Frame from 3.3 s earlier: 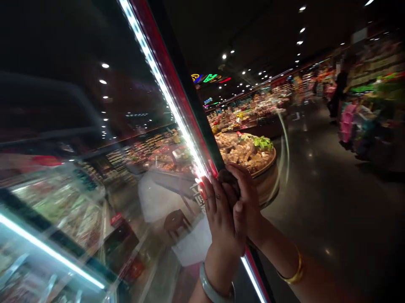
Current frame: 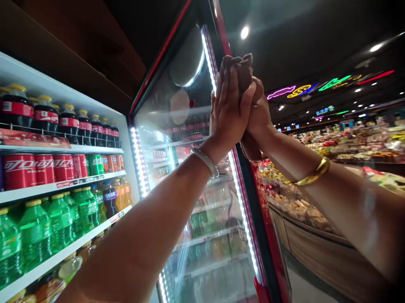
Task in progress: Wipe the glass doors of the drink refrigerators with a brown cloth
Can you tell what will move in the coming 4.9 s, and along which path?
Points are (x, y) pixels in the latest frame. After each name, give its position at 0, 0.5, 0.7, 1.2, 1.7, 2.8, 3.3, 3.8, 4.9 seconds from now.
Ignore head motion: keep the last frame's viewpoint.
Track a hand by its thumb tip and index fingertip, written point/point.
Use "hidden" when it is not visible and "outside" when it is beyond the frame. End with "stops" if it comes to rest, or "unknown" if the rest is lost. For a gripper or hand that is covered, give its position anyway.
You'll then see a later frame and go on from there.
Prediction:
brown cloth: (243, 84) (216, 135) (197, 209) hidden hidden hidden hidden outside outside
red-framed glass Coca-Cola fridge door: (193, 210) (175, 240) (169, 249) outside outside outside (29, 273) stops
left hand: (251, 89)/(240, 61) (231, 161)/(204, 111) (222, 248)/(181, 171) unknown
right hand: (245, 91)/(241, 80) (220, 157)/(221, 128) (201, 249)/(199, 191) unknown

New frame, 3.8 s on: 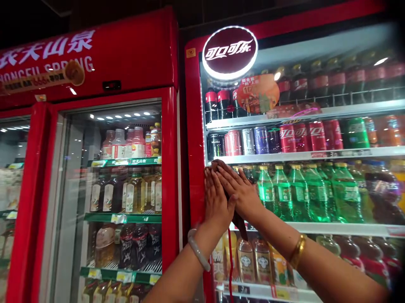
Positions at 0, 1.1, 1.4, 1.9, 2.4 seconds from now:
brown cloth: (225, 181) (245, 190) (282, 192) (290, 201) (302, 212)
left hand: (236, 193)/(213, 172) (251, 206)/(238, 185) (273, 206)/(259, 185) (280, 215)/(264, 194) (281, 217)/(267, 196)
right hand: (223, 190)/(215, 174) (243, 202)/(235, 187) (275, 198)/(271, 184) (283, 208)/(282, 196) (295, 218)/(295, 208)

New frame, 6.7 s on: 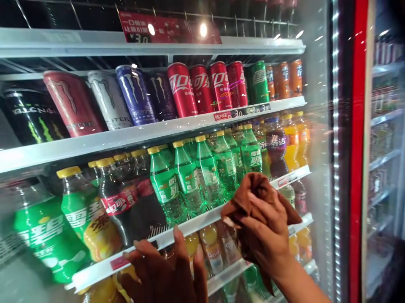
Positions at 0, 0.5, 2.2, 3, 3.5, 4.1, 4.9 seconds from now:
brown cloth: (256, 209) (269, 195) hidden (323, 174) (337, 159) (339, 155) (323, 167)
left hand: (186, 245)/(178, 231) (200, 238)/(186, 223) (263, 217)/(259, 203) (273, 213)/(266, 195) (278, 202)/(273, 190) (390, 188)/(357, 153) (331, 174)/(339, 166)
right hand: (243, 223)/(234, 221) (258, 220)/(249, 217) unknown

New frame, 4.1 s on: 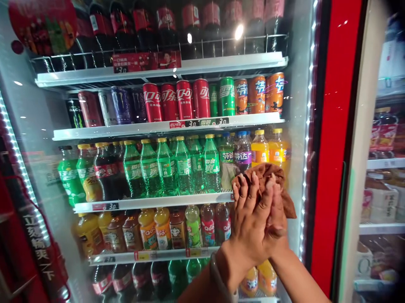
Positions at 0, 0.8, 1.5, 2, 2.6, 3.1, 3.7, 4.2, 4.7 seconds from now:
brown cloth: (263, 185) (260, 194) (258, 187) (274, 213) (269, 197) (269, 204) (277, 209) (264, 223) (253, 227)
left hand: (285, 234)/(272, 188) (265, 203)/(277, 198) (265, 199)/(278, 191) (270, 219)/(284, 212) (274, 212)/(289, 203) (279, 215)/(286, 207) (281, 224)/(292, 215) (271, 236)/(284, 230) (258, 236)/(269, 229)
right hand: (261, 208)/(273, 185) (288, 202)/(288, 183) (292, 203)/(293, 185) (290, 204)/(294, 189) (293, 208)/(295, 190) (289, 209)/(292, 193) (290, 223)/(294, 206) (276, 227)/(275, 209) (267, 227)/(270, 209)

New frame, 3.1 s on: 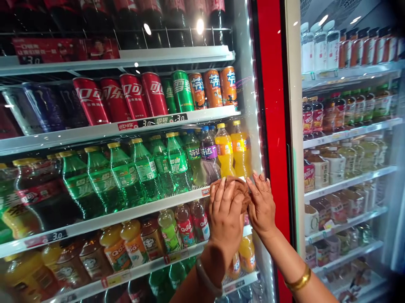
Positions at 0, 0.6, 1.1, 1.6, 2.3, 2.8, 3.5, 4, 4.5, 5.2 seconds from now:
brown cloth: (232, 194) (240, 196) (230, 212) (220, 218) (203, 236) (183, 237) (130, 241) (114, 247) (93, 251) (63, 255)
left hand: (240, 202)/(245, 193) (244, 209)/(251, 199) (237, 222)/(245, 215) (225, 225)/(233, 217) (209, 241)/(214, 233) (191, 245)/(194, 237) (141, 251)/(142, 239) (123, 257)/(122, 247) unknown
right hand: (250, 194)/(249, 179) (252, 206)/(253, 190) (242, 212)/(238, 197) (234, 215)/(233, 198) (224, 216)/(229, 199) (205, 225)/(209, 207) (179, 232)/(186, 214) (166, 237)/(166, 221) (149, 241)/(144, 225) (134, 249)/(136, 233)

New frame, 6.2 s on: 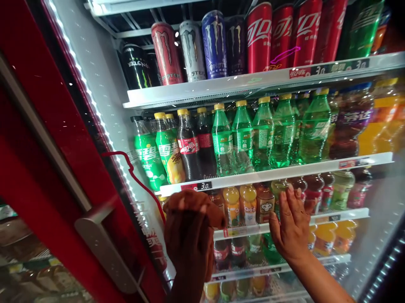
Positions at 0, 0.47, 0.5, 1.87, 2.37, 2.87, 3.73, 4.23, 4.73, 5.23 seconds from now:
brown cloth: (193, 210) (234, 215) (226, 215) (187, 246) (181, 254) (184, 254) (248, 242) (264, 248) (287, 253) (300, 250)
left hand: (204, 221)/(204, 209) (237, 226)/(249, 219) (232, 225)/(244, 218) (206, 244)/(205, 236) (202, 258)/(201, 249) (201, 254)/(199, 247) (254, 254)/(260, 251) (269, 257)/(281, 251) (286, 260)/(298, 251) (300, 256)/(310, 246)
right hand: (270, 210)/(282, 195) (269, 211)/(280, 196) (268, 212)/(280, 197) (241, 220)/(244, 204) (231, 234)/(230, 220) (236, 245)/(232, 234) (269, 243)/(264, 231) (286, 244)/(279, 231) (302, 243)/(307, 230) (312, 243)/(316, 230)

